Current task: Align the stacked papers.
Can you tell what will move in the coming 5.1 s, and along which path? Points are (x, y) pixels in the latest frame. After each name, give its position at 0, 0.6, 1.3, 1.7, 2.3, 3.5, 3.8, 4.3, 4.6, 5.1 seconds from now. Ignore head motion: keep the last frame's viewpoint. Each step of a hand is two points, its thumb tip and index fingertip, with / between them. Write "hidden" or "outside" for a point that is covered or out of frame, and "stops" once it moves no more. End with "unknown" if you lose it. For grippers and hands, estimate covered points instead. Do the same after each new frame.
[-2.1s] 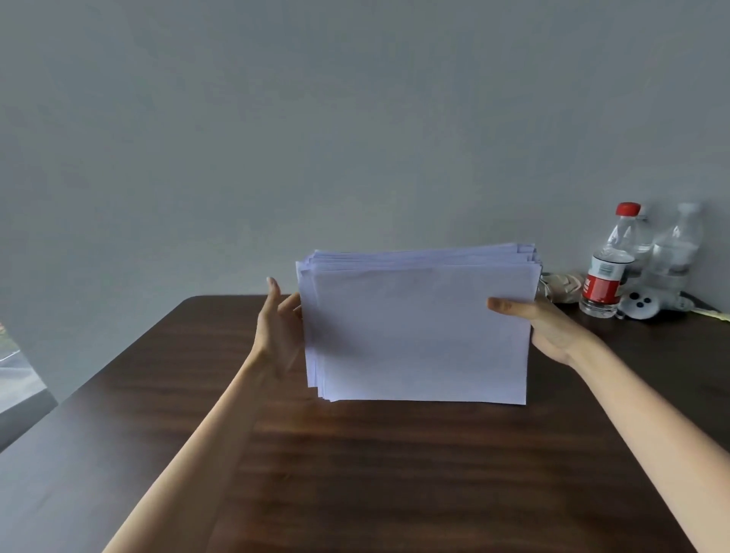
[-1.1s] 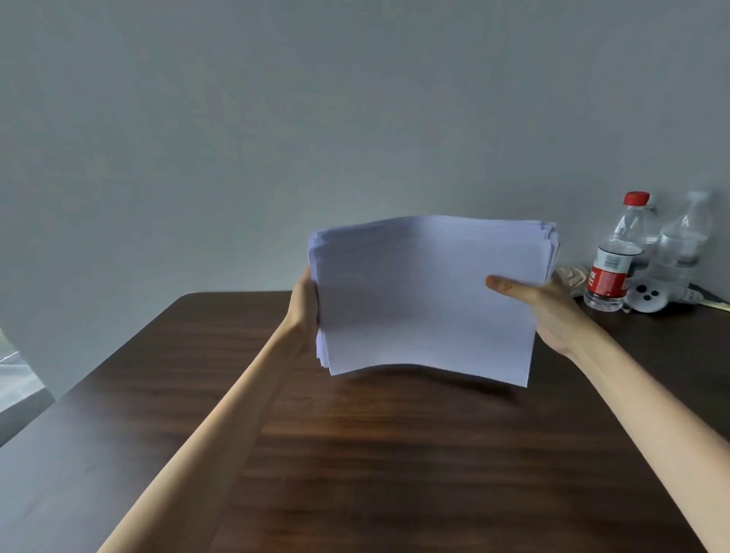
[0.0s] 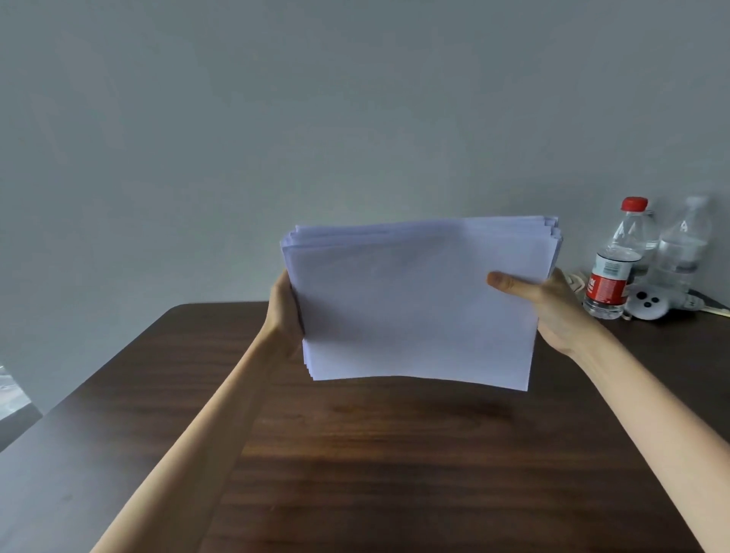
stack of white paper: (420, 302) (411, 329) (419, 315) (437, 271) (402, 293) (402, 333) stops
left hand: (304, 269)/(333, 272) (312, 338)/(317, 341) (281, 254)/(319, 279) (366, 264)/(367, 229) (349, 270)/(351, 269) (336, 236)/(340, 231) (341, 252)/(351, 238) (346, 272)/(357, 260) (343, 270)/(356, 268) (340, 239)/(338, 231)
right hand: (491, 283)/(489, 259) (473, 332)/(472, 308) (484, 307)/(483, 290) (492, 243)/(499, 239) (476, 217)/(498, 208) (445, 266)/(439, 230) (451, 261)/(439, 224) (480, 231)/(482, 175) (477, 241)/(507, 182) (444, 266)/(441, 233)

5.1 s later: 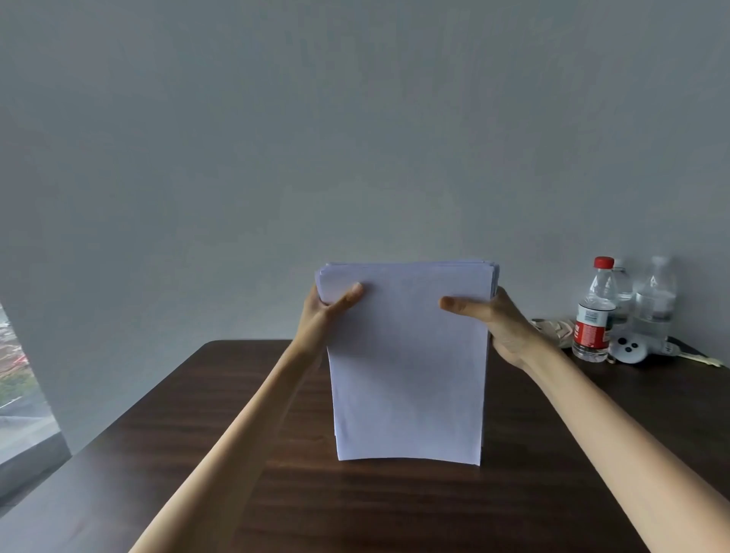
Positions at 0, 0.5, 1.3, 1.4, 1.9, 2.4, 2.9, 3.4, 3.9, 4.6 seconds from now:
stack of white paper: (408, 360) (408, 361) (410, 361) (410, 361) (410, 362) (410, 362) (409, 361) (412, 365) (414, 369) (419, 338)
left hand: (363, 287)/(360, 280) (366, 281)/(365, 282) (333, 258)/(343, 274) (330, 262)/(341, 279) (362, 286)/(355, 280) (353, 284)/(350, 284) (371, 366)/(371, 350) unknown
right hand: (438, 308)/(437, 284) (435, 310)/(432, 287) (437, 297)/(442, 284) (437, 296)/(441, 284) (441, 275)/(470, 273) (449, 277)/(469, 274) (445, 370)/(443, 350) unknown

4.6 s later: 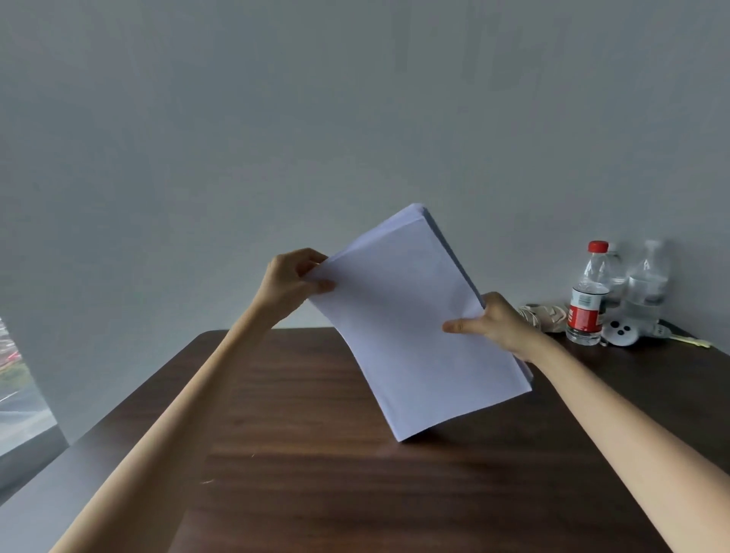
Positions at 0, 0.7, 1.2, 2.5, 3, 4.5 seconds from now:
stack of white paper: (415, 323) (394, 343) (400, 366) (399, 366) (400, 366) (406, 370)
left hand: (335, 286)/(332, 269) (338, 310)/(339, 314) (339, 338)/(344, 333) (347, 350)/(346, 339) (344, 345)/(344, 335) (305, 310)/(295, 320)
right hand: (443, 328)/(447, 319) (451, 330)/(473, 320) (458, 349)/(451, 330) (454, 353)/(450, 331) (457, 360)/(451, 340) (466, 348)/(453, 324)

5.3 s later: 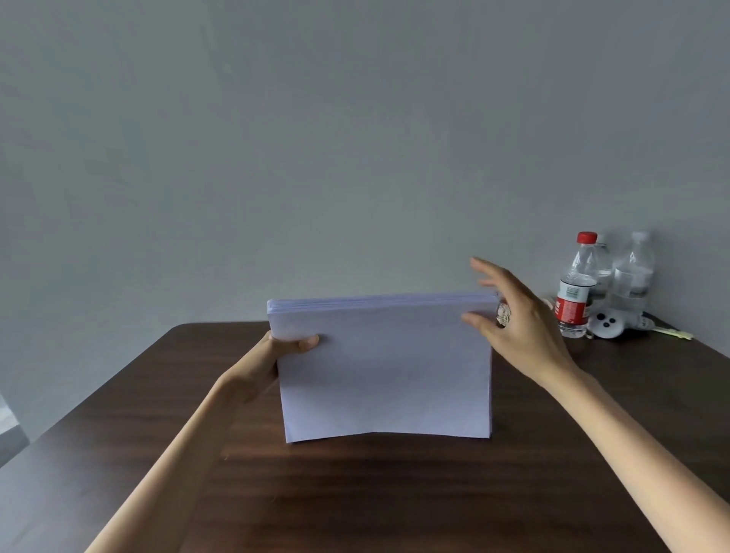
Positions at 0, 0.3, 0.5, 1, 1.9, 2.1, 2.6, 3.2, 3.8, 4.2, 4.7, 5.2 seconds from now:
stack of white paper: (384, 366) (384, 366) (383, 366) (386, 370) (389, 361) (392, 342) (405, 327) (370, 327) (360, 341) (358, 342) stops
left hand: (319, 341)/(330, 325) (317, 339)/(331, 325) (318, 341)/(330, 327) (312, 331)/(320, 326) (282, 293)/(292, 304) (312, 313)/(304, 295) (343, 333)/(341, 337) (318, 353)/(321, 355) (313, 326)/(312, 317) (285, 249)/(299, 251) (289, 245)/(297, 257) (282, 228)/(294, 254)
right hand: (465, 317)/(472, 265) (464, 321)/(454, 282) (464, 321)/(452, 288) (451, 337)/(446, 323) (445, 327)/(438, 314) (436, 295)/(437, 292) (408, 255)/(430, 257) (427, 289)/(420, 272) (398, 292)/(393, 277) (392, 270)/(388, 257) (395, 260)/(396, 254) (400, 250)/(411, 262)

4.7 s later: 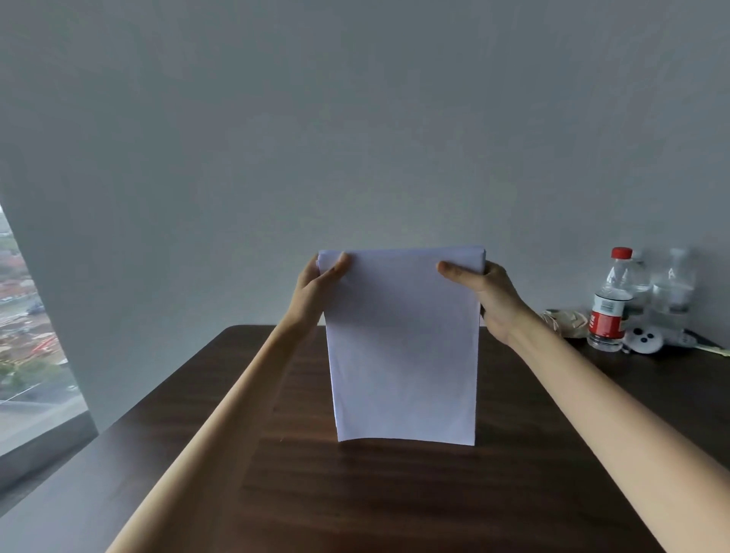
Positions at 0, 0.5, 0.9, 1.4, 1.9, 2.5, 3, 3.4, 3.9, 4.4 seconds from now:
left hand: (347, 254)/(351, 265) (340, 240)/(348, 263) (354, 248)/(361, 262) (372, 321)/(378, 306) (369, 325)/(378, 312) (362, 262)/(370, 246) (353, 252)/(350, 268) (340, 235)/(345, 255) (335, 246)/(342, 261) (352, 294)/(356, 278)
right hand: (438, 268)/(438, 264) (442, 260)/(451, 271) (448, 261)/(464, 280) (445, 271)/(468, 222) (468, 274)/(458, 242) (440, 285)/(429, 269) (433, 282)/(434, 272) stops

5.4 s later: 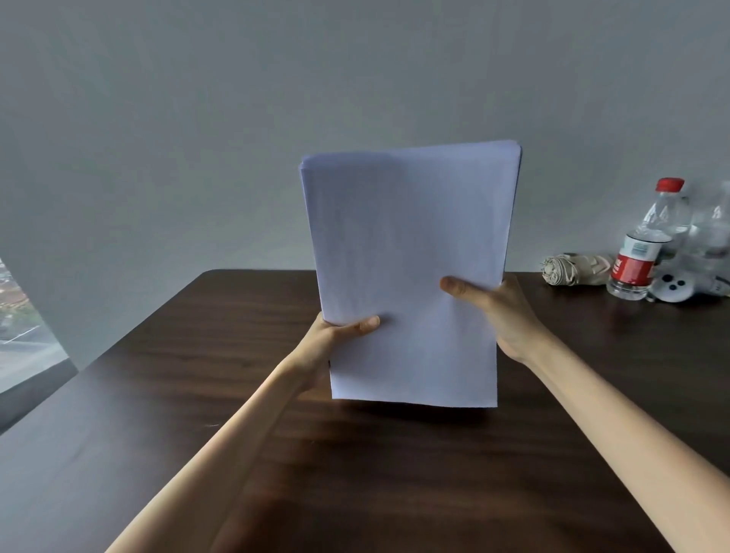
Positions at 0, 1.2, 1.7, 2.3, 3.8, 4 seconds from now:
stack of white paper: (412, 276) (420, 292) (371, 225) (416, 270) (442, 337) (444, 339)
left hand: (378, 324)/(379, 303) (381, 354)/(383, 346) (374, 300)/(375, 292) (334, 289)/(326, 273) (363, 317)/(373, 296) (347, 273)/(353, 278)
right hand: (443, 283)/(445, 260) (453, 332)/(454, 315) (469, 314)/(455, 285) (498, 298)/(503, 283) (534, 331)/(499, 288) (542, 338)/(507, 292)

